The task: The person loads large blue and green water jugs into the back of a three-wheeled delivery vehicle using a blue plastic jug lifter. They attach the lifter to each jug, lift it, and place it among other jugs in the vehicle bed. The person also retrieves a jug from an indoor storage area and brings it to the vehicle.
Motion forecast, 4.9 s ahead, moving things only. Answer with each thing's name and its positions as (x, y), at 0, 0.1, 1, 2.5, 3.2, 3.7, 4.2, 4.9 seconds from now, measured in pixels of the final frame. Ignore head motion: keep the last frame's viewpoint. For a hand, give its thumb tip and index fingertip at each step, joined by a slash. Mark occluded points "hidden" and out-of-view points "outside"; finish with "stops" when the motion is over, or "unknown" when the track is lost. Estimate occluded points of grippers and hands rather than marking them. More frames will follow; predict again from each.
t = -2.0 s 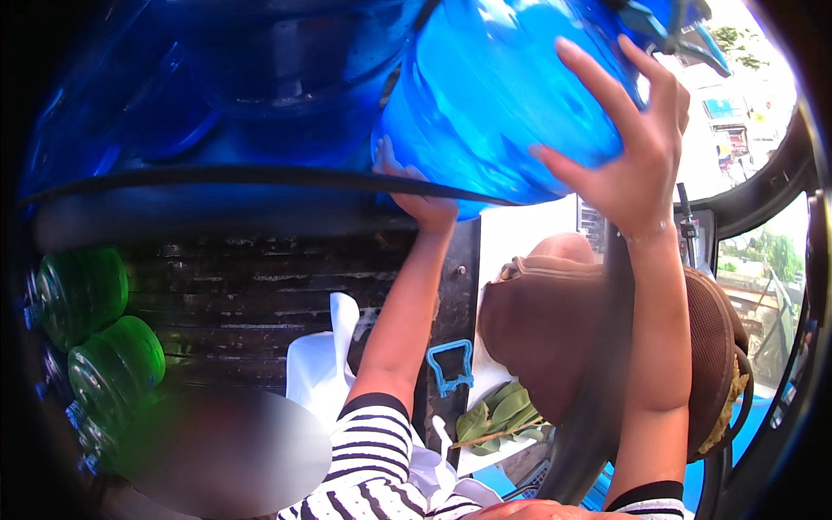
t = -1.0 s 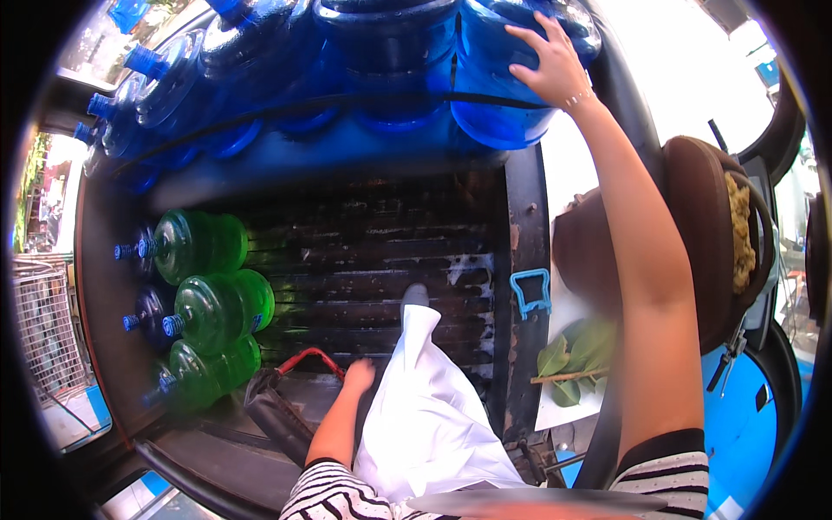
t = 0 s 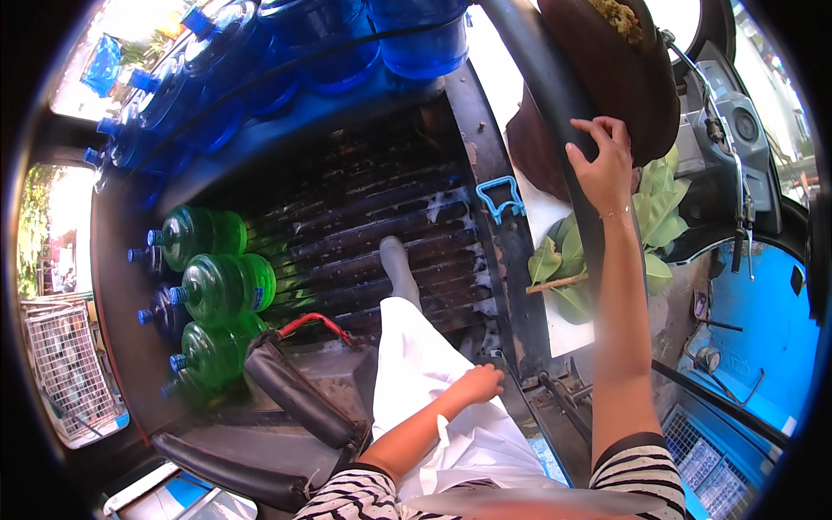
left hand: (499, 387)/(500, 374) (502, 391)/(505, 377) (481, 379)/(484, 365) (465, 447)/(466, 434) (569, 447)/(574, 437) (654, 408)/(654, 404) (701, 399)/(704, 395) (672, 400)/(670, 392)
right hand: (575, 147)/(580, 124) (572, 145)/(577, 122) (564, 169)/(581, 145) (600, 479)/(622, 513) (609, 457)/(632, 448) (649, 437)/(657, 427) (686, 414)/(691, 405) (699, 389)/(700, 380)

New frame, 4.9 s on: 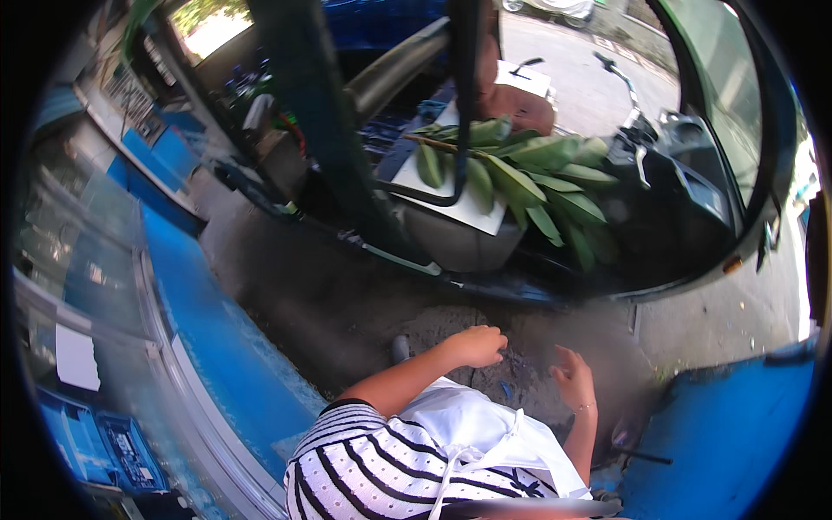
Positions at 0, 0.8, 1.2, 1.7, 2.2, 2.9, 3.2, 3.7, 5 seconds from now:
left hand: (494, 359)/(497, 347) (281, 276)/(282, 273) (269, 203)/(269, 201) (288, 110)/(290, 106) (270, 117)/(261, 102) (267, 118)/(259, 102) (316, 66)/(315, 59) outside/(429, 0) outside
right hand: (550, 372)/(556, 349) (276, 231)/(272, 226) (248, 184)/(246, 183) (346, 92)/(350, 89) (455, 27)/(458, 19) (464, 27)/(467, 20) (465, 14)/(475, 7) (473, 20)/(484, 10) (464, 19)/(474, 10)

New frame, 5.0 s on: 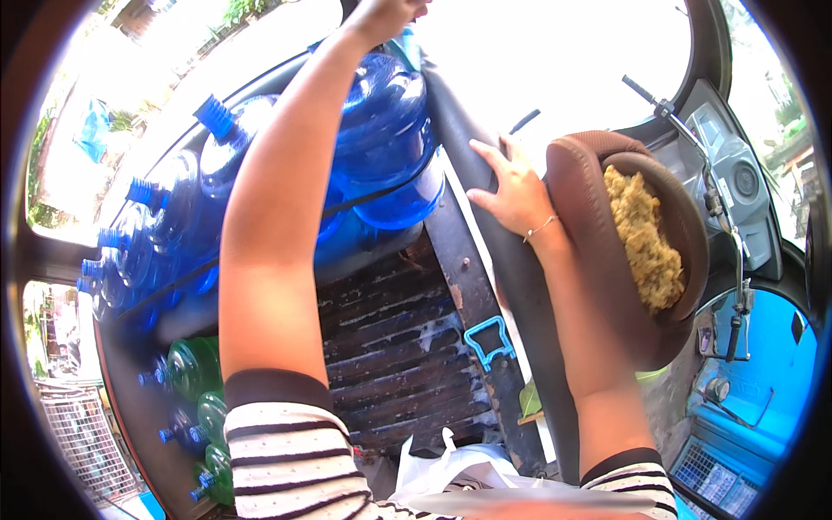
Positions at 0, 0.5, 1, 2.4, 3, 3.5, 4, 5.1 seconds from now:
blue plastic jug lifter: (406, 47) (358, 416) outside outside (681, 485) (723, 458) (731, 460) outside
left hand: outside (351, 393)/(354, 396) outside outside (677, 484)/(681, 477) (725, 452)/(725, 450) (731, 462)/(731, 460) outside
right hand: (475, 194)/(479, 144) (488, 166)/(480, 128) (390, 439)/(392, 440) outside/(576, 518) (680, 488)/(682, 482) (716, 464)/(716, 463) (734, 456)/(735, 453) outside

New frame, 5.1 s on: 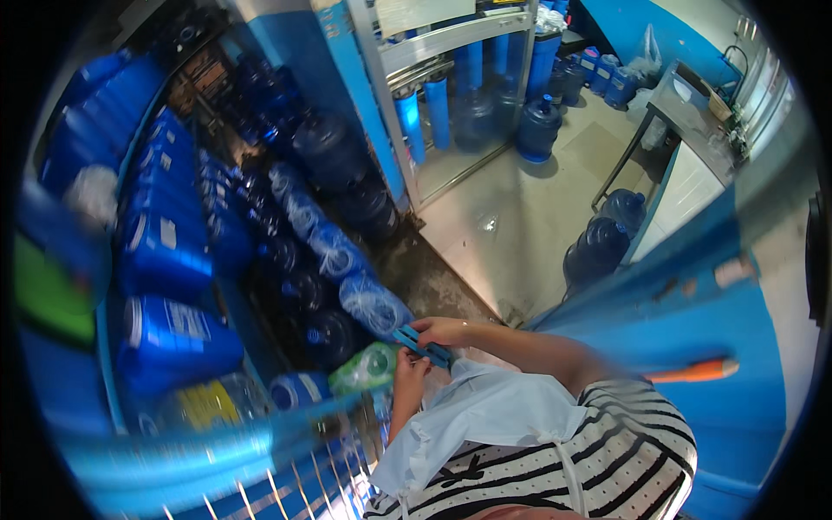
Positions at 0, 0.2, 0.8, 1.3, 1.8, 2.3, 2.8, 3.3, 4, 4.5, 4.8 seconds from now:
blue plastic jug lifter: (422, 347) (396, 266) (522, 115) (599, 83) (614, 60) (636, 49) (611, 29) (600, 17) outside outside outside
left hand: (427, 359)/(418, 348) (408, 288)/(403, 278) (512, 116)/(508, 117) (595, 82)/(595, 82) (611, 60)/(613, 60) (636, 51)/(637, 49) (612, 32)/(610, 31) (601, 17)/(599, 18) outside/(547, 0) outside outside
right hand: (418, 345)/(400, 341) (400, 273)/(382, 270) (536, 122)/(530, 120) (606, 82)/(600, 85) (616, 57)/(613, 59) (638, 50)/(638, 51) (613, 29)/(610, 28) (602, 17)/(600, 16) outside outside outside

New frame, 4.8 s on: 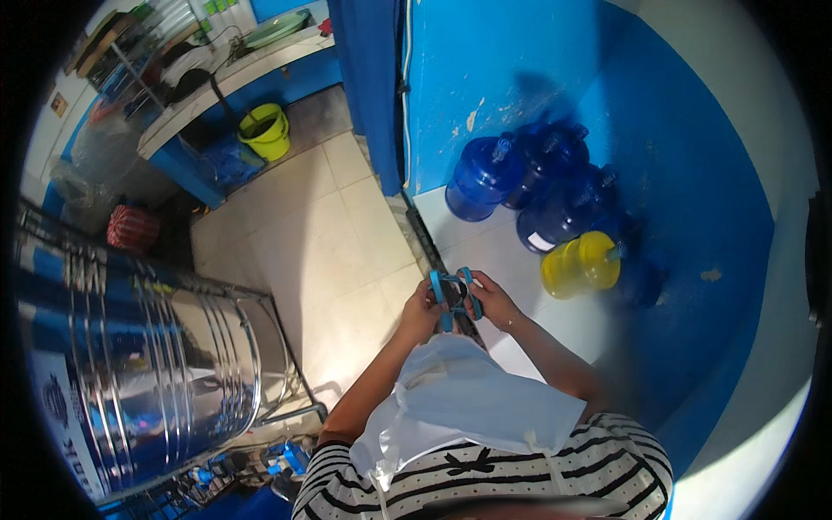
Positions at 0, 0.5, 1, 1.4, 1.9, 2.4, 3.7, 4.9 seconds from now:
blue plastic jug lifter: (454, 295) (494, 161) (504, 154) (505, 159) (471, 212) (452, 266) (420, 508) outside
large blue water jug: (482, 178) (482, 178) (482, 188) (483, 190) (473, 212) (448, 277) (445, 495) outside
left hand: (440, 306)/(433, 282) (484, 158)/(479, 160) (496, 149)/(495, 145) (500, 155)/(504, 154) (459, 204)/(463, 205) (438, 257)/(443, 260) (424, 493)/(423, 503) outside
right hand: (470, 288)/(462, 279) (508, 165)/(510, 161) (499, 153)/(511, 154) (494, 151)/(497, 155) (455, 209)/(455, 215) (434, 260)/(432, 271) (423, 489)/(409, 489) outside

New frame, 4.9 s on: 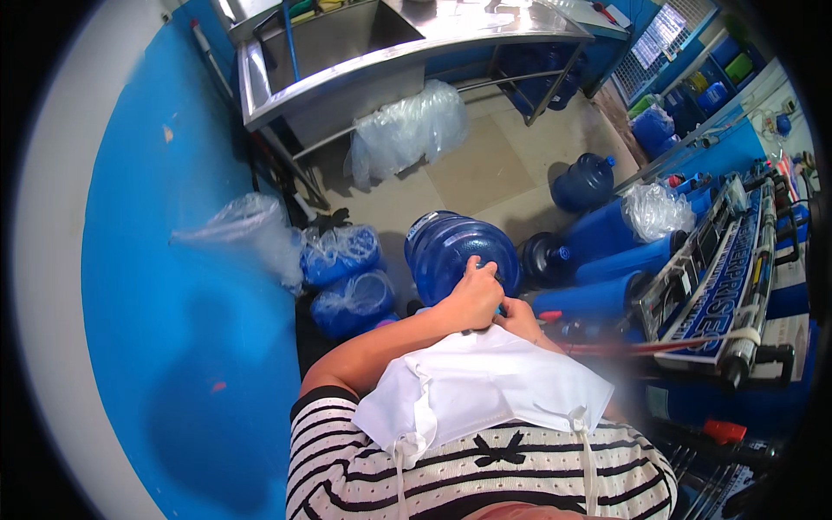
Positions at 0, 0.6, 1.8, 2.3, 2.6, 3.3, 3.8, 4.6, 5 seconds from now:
blue plastic jug lifter: (494, 292) (513, 172) (629, 96) (656, 84) (662, 81) (652, 58) (637, 41) (600, 6) outside
large blue water jug: (459, 259) (509, 153) (626, 90) (651, 77) (658, 76) (646, 54) (633, 38) (595, 3) outside
left hand: (485, 312)/(486, 303) (499, 182)/(503, 174) (624, 89)/(624, 90) (652, 81)/(652, 82) (660, 79)/(659, 79) (653, 60)/(652, 59) (640, 42)/(639, 42) (605, 8)/(604, 9) outside
right hand: (485, 318)/(492, 309) (496, 184)/(502, 188) (617, 95)/(617, 103) (650, 83)/(649, 88) (657, 81)/(657, 85) (652, 62)/(651, 64) (638, 46)/(637, 47) (605, 11)/(603, 11) outside/(580, 1)

